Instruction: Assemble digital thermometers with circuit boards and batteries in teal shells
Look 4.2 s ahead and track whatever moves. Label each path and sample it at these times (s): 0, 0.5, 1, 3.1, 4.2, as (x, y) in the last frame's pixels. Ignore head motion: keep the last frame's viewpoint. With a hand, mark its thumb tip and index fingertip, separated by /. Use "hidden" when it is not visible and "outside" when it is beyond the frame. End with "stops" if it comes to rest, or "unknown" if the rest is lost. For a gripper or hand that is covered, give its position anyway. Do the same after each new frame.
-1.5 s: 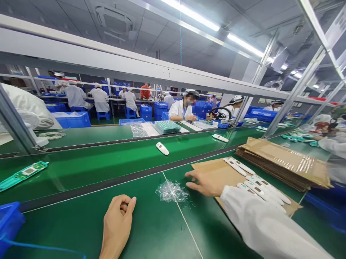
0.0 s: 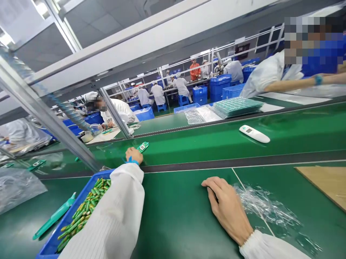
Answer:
teal thermometer shell with circuit board: (157, 162) (179, 164) (187, 185) (175, 190) (200, 194)
right hand: (210, 187)/(204, 185) (208, 184)/(205, 180) (202, 192)/(202, 192) unknown

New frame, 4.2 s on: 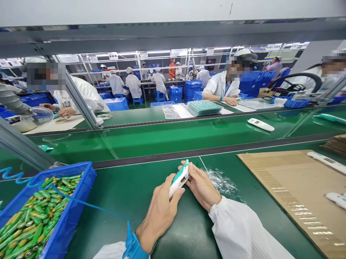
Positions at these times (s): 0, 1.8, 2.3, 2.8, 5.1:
teal thermometer shell with circuit board: (180, 175) (192, 191) (197, 182) (200, 178) (191, 138)
white thermometer front cover: (180, 182) (196, 203) (193, 205) hidden (233, 132)
green and gold batteries: hidden hidden (175, 175) (195, 190) hidden
left hand: (180, 186)/(181, 176) (56, 194)/(58, 198) (177, 179)/(175, 175) (196, 191)/(196, 198) (159, 181)/(154, 176)
right hand: (189, 162)/(181, 161) (187, 165)/(183, 166) (201, 156)/(192, 159) (206, 155)/(196, 157) unknown

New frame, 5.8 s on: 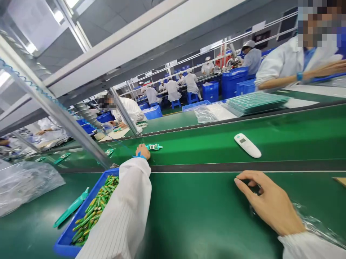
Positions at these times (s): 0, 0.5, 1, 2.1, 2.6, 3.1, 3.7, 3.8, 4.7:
teal thermometer shell with circuit board: (154, 147) (162, 145) (168, 146) (185, 172) (203, 183) (209, 178) (213, 184) (214, 182) (212, 180)
white thermometer front cover: hidden hidden hidden hidden hidden outside (215, 194) (217, 192) (213, 189)
left hand: (152, 147)/(148, 145) (158, 149)/(155, 147) (173, 147)/(170, 146) (195, 183)/(192, 178) (200, 186)/(207, 192) (200, 185)/(204, 178) (212, 196)/(210, 181) (214, 197)/(211, 181) (213, 195)/(210, 184)
right hand: (237, 180)/(239, 179) (239, 180)/(239, 181) (238, 178)/(239, 179) outside unknown

